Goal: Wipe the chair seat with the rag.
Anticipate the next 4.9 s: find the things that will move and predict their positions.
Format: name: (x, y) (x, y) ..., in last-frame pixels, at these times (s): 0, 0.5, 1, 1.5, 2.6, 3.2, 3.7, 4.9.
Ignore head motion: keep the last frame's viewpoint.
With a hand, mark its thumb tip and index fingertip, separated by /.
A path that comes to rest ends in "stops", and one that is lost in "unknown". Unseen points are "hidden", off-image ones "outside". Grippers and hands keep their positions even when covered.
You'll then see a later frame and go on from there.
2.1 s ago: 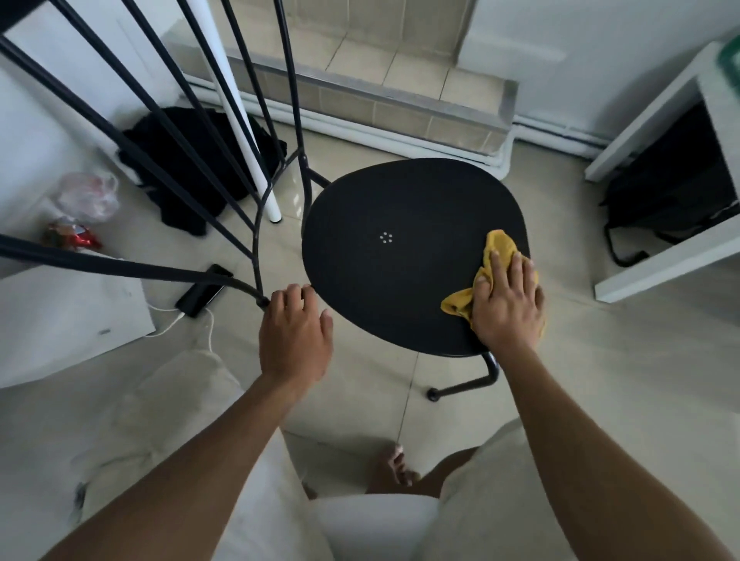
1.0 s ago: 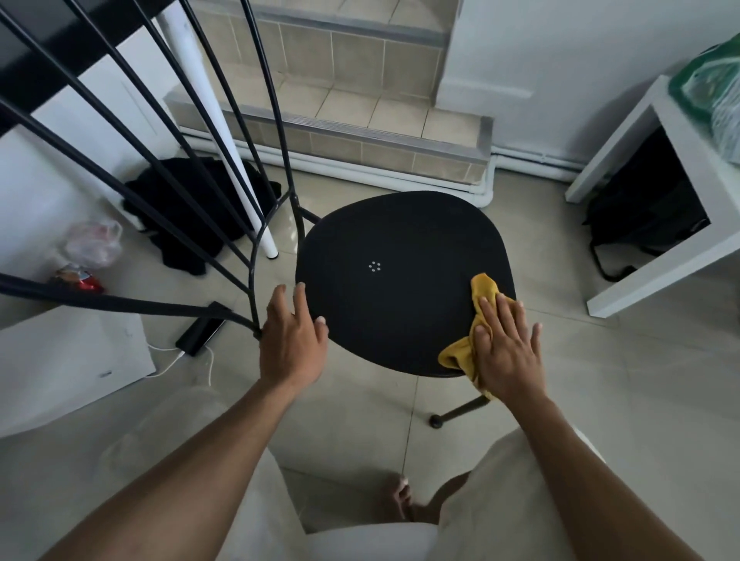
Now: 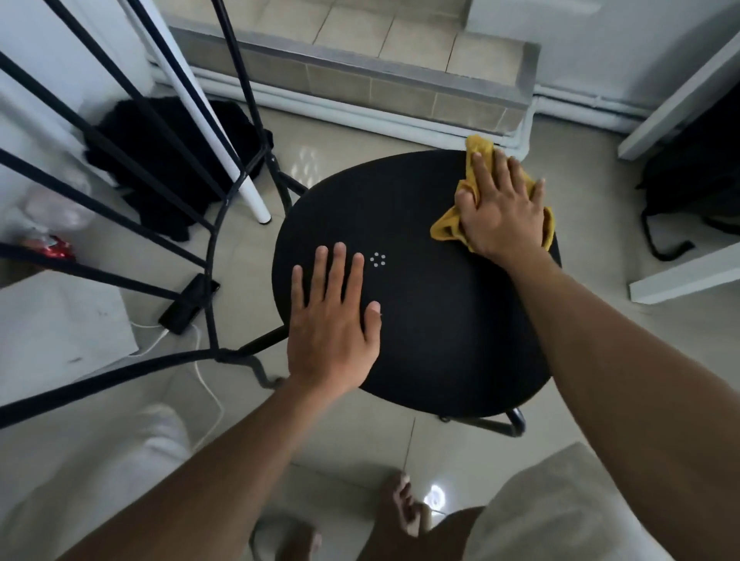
yellow rag: (488, 202) (442, 239) (441, 362) (380, 239) (360, 268) (357, 303) (298, 346) (220, 305)
left hand: (371, 298)/(352, 255) (374, 293)/(351, 255) (312, 275)/(299, 237) (312, 275)/(282, 240) (302, 282)/(283, 253) (251, 426)/(219, 449) (40, 319)/(57, 408) (54, 331)/(57, 408)
right hand: (464, 188)/(482, 152) (406, 235)/(414, 196) (403, 372)/(399, 322) (348, 239)/(347, 198) (323, 268)/(328, 226) (324, 302)/(335, 260) (251, 355)/(258, 308) (202, 285)/(182, 302)

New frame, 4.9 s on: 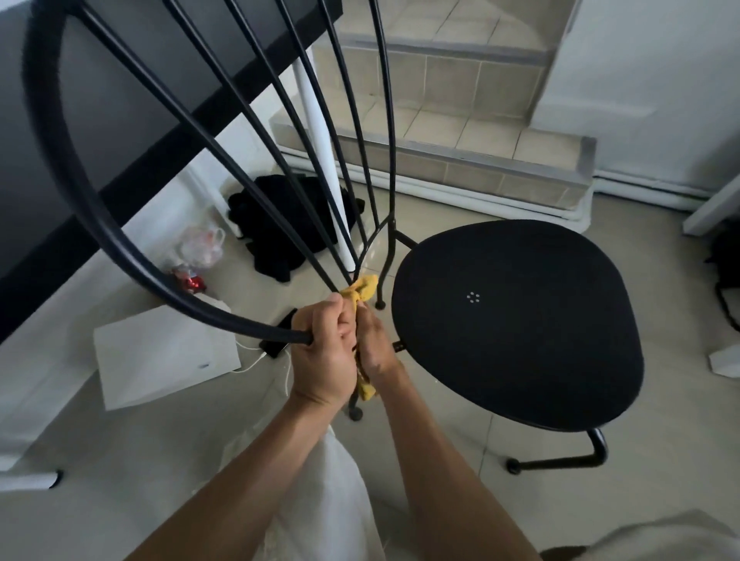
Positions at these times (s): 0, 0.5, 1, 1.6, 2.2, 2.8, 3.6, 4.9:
yellow rag: (363, 315) (360, 300) (352, 282) (371, 338) (374, 263) (360, 274) (365, 259) (365, 261)
left hand: (339, 296)/(336, 337) (338, 292)/(340, 332) (343, 288)/(363, 315) (342, 298)/(341, 341) (341, 301)/(340, 344) (341, 305)/(343, 348) (352, 296)/(352, 345) (347, 310)/(348, 316)
right hand: (355, 299)/(337, 310) (365, 257)/(356, 256) (365, 236)/(375, 225) (356, 341)/(359, 346) (390, 228)/(384, 233) (369, 251)/(364, 251) (380, 245)/(375, 234) (383, 232)/(380, 230)

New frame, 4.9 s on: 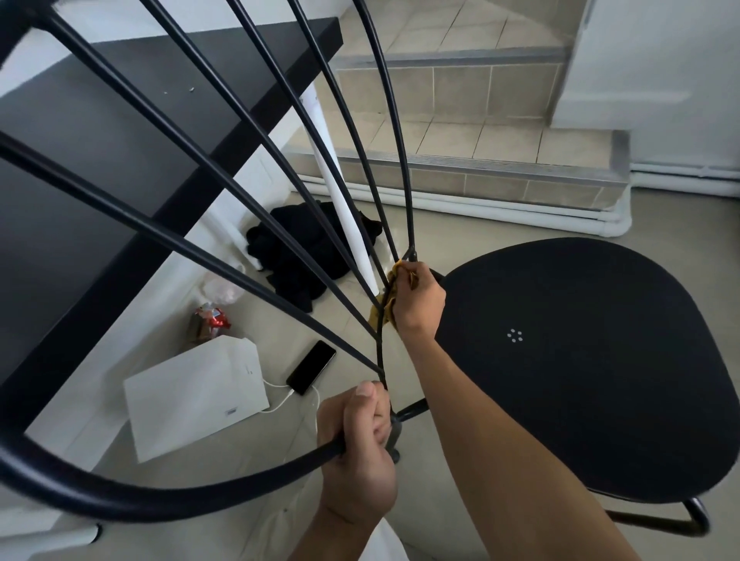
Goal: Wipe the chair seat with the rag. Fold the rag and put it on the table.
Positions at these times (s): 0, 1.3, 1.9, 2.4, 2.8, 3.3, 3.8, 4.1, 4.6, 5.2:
yellow rag: (388, 301) (388, 347) (404, 420) outside (581, 500) (647, 433) (655, 409) (686, 378) (658, 237) (576, 410)
left hand: (373, 395)/(375, 391) (373, 383)/(378, 430) (373, 387)/(373, 439) (370, 386)/(370, 440) (419, 448)/(381, 426) (671, 386)/(657, 356) (711, 334)/(659, 321) (658, 350)/(620, 350) (570, 173)/(540, 174) (479, 414)/(476, 390)
right hand: (406, 268)/(402, 265) (393, 315)/(384, 313) (396, 389)/(387, 389) (444, 508)/(437, 515) (573, 424)/(563, 419) (677, 317)/(670, 329) outside outside outside outside

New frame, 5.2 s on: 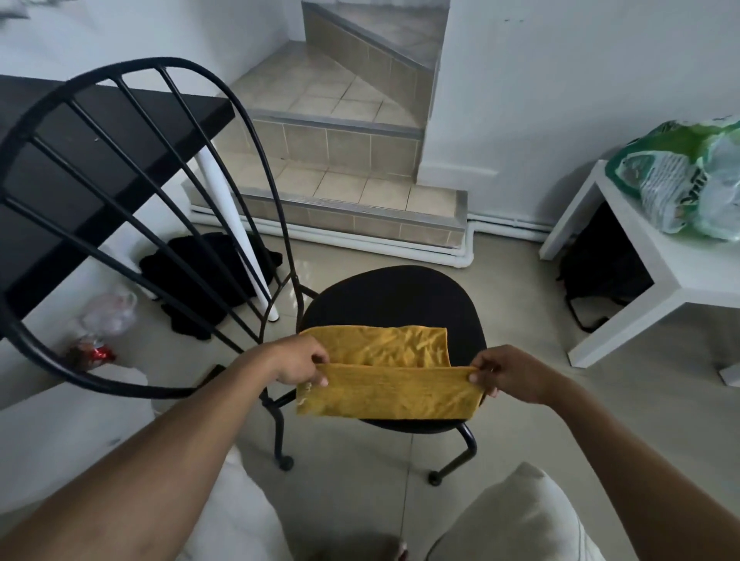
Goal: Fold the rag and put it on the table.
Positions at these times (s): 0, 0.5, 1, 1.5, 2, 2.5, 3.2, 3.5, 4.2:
yellow rag: (387, 372) (379, 356) (376, 361) (411, 360) (406, 365) (401, 297) outside outside outside
left hand: (327, 384)/(329, 370) (313, 318)/(295, 313) (311, 358)/(298, 360) (438, 346)/(423, 334) (377, 366)/(367, 371) (371, 276)/(372, 281) outside outside outside
right hand: (471, 379)/(474, 383) (446, 328)/(461, 320) (431, 369)/(447, 371) (458, 356)/(449, 378) (417, 373)/(433, 383) (416, 292)/(419, 291) outside outside outside

